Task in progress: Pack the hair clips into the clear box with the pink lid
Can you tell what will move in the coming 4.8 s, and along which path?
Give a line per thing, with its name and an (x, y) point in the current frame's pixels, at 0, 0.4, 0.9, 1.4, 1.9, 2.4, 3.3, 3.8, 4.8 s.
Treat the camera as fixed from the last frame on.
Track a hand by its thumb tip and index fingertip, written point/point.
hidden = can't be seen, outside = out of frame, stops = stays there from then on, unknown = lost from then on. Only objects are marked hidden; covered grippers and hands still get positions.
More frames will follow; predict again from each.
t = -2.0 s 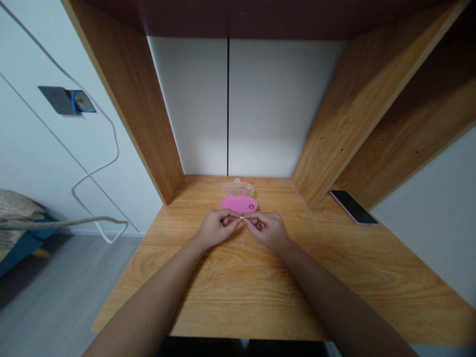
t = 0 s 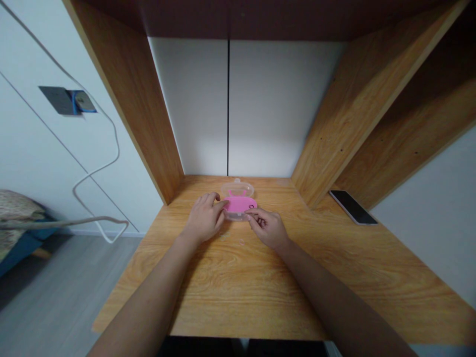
left hand: (224, 211)/(228, 202) (225, 213)/(228, 204) (225, 213)/(227, 207) (223, 216)/(226, 209) (223, 214)/(225, 204) (224, 216)/(228, 206) (222, 216)/(227, 206) (223, 217)/(228, 207) (221, 236)/(222, 234)
right hand: (249, 218)/(245, 215) (249, 218)/(245, 216) (249, 218)/(245, 216) (249, 217)/(245, 216) (249, 218)/(245, 216) (249, 218)/(245, 216) (249, 218)/(245, 216) (249, 218)/(245, 216) (240, 244)/(231, 238)

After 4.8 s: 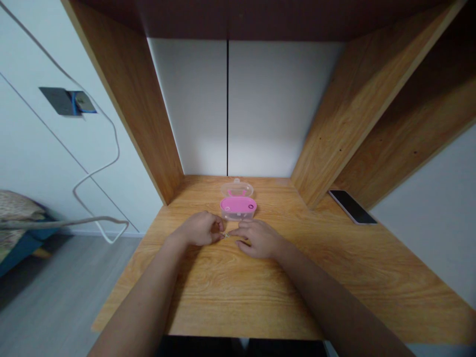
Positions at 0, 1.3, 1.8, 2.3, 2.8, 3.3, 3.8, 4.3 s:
small hair clip: hidden hidden hidden hidden hidden hidden (236, 244) (239, 234)
small hair clip: (225, 235) hidden (235, 233) stops
left hand: (221, 236)/(221, 234) (228, 231)/(225, 236) (230, 236)/(228, 243) (222, 236)/(226, 231) (222, 238)/(224, 237) (231, 243)/(232, 240) (232, 247)/(234, 246) (240, 236)/(235, 237)
right hand: (239, 244)/(230, 237) (244, 234)/(240, 234) (246, 237)/(240, 236) (248, 243)/(242, 242) (248, 242)/(243, 242) (245, 239)/(242, 239) (244, 239)/(242, 239) (242, 235)/(240, 236)

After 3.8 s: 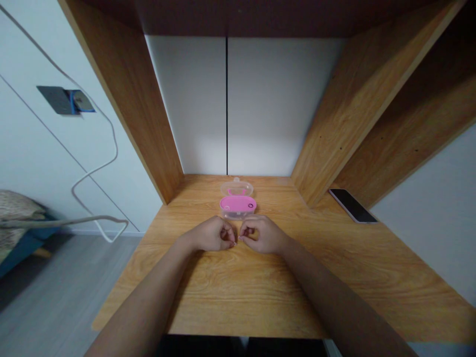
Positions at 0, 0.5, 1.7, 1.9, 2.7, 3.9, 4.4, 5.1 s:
small hair clip: (236, 243) (238, 233) (240, 224) (240, 224) (249, 205) (225, 196) hidden hidden
left hand: (232, 246)/(233, 245) (240, 236)/(235, 236) (242, 228)/(239, 231) (243, 228)/(238, 231) (210, 196)/(204, 211) (207, 194)/(204, 210) (209, 193)/(205, 203) (210, 188)/(206, 201)
right hand: (244, 238)/(242, 238) (241, 234)/(240, 235) (242, 226)/(240, 226) (243, 227)/(239, 226) (252, 207)/(251, 210) (228, 196)/(228, 199) unknown

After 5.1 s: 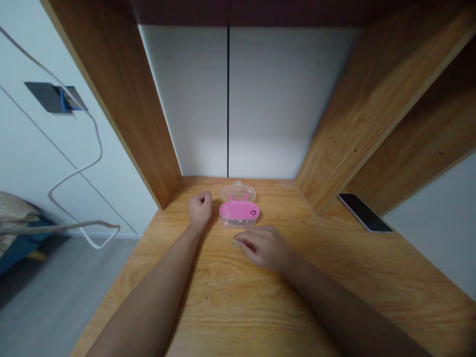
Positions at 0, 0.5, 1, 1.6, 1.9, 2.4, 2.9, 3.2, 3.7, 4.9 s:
small hair clip: (235, 243) (234, 246) (236, 239) (248, 212) (248, 213) hidden hidden hidden hidden hidden
left hand: (208, 192)/(204, 207) (212, 194)/(206, 207) (213, 194)/(208, 208) (215, 195)/(208, 208) (214, 195)/(208, 208) (218, 193)/(221, 191) (220, 197)/(224, 189) (222, 204)/(224, 190) (244, 223)/(241, 200) (246, 221)/(243, 206)
right hand: (241, 243)/(236, 241) (237, 248)/(236, 246) (240, 240)/(238, 241) (252, 214)/(249, 215) (251, 215)/(248, 216) (248, 220)/(264, 194) (246, 227)/(266, 192) (246, 226)/(269, 189) (249, 222)/(251, 204) (244, 225)/(254, 207)

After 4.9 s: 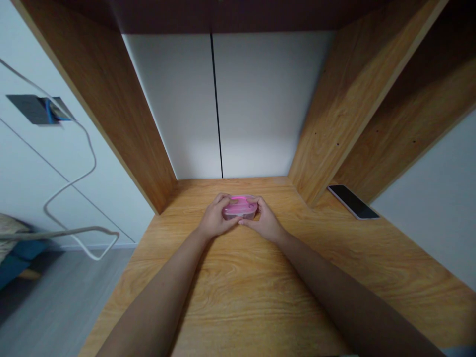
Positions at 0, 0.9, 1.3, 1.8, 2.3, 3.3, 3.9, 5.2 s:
clear box with pink lid: (240, 208) (240, 208) (240, 208) (240, 207) (240, 207) (293, 189) stops
left hand: (242, 218)/(238, 204) (243, 219)/(238, 199) (243, 219)/(238, 199) (243, 219)/(238, 199) (242, 219)/(235, 195) (214, 204)/(211, 210) (215, 205)/(211, 211) (228, 217)/(227, 223)
right hand: (240, 222)/(248, 204) (247, 219)/(244, 199) (247, 219)/(244, 199) (247, 219)/(244, 199) (247, 218)/(245, 199) (288, 195)/(301, 186) (288, 193)/(298, 186) (250, 224)/(257, 230)

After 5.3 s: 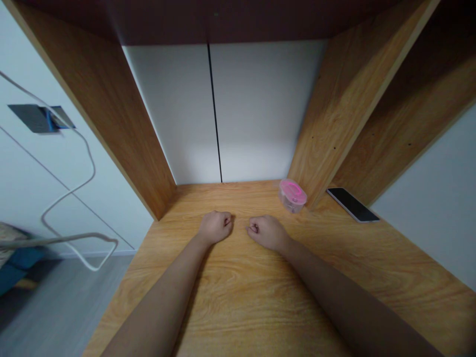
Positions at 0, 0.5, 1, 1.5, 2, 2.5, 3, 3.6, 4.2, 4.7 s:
clear box with pink lid: (292, 195) (292, 195) (292, 195) (292, 195) (292, 195) (292, 195) (292, 195) (292, 194) (289, 193) (247, 203)
left hand: (228, 222)/(226, 228) (228, 222)/(226, 228) (228, 222)/(226, 228) (227, 222)/(226, 228) (228, 222)/(226, 228) (227, 222)/(227, 228) (228, 222)/(226, 228) (228, 222)/(226, 228) (227, 222)/(226, 228) (236, 217)/(225, 204)
right hand: (250, 229)/(257, 235) (250, 228)/(256, 235) (250, 229)/(257, 234) (249, 229)/(256, 235) (250, 229)/(257, 234) (249, 229)/(256, 235) (252, 219)/(259, 226) (290, 200)/(295, 189) (287, 199)/(291, 191) (258, 211)/(254, 198)

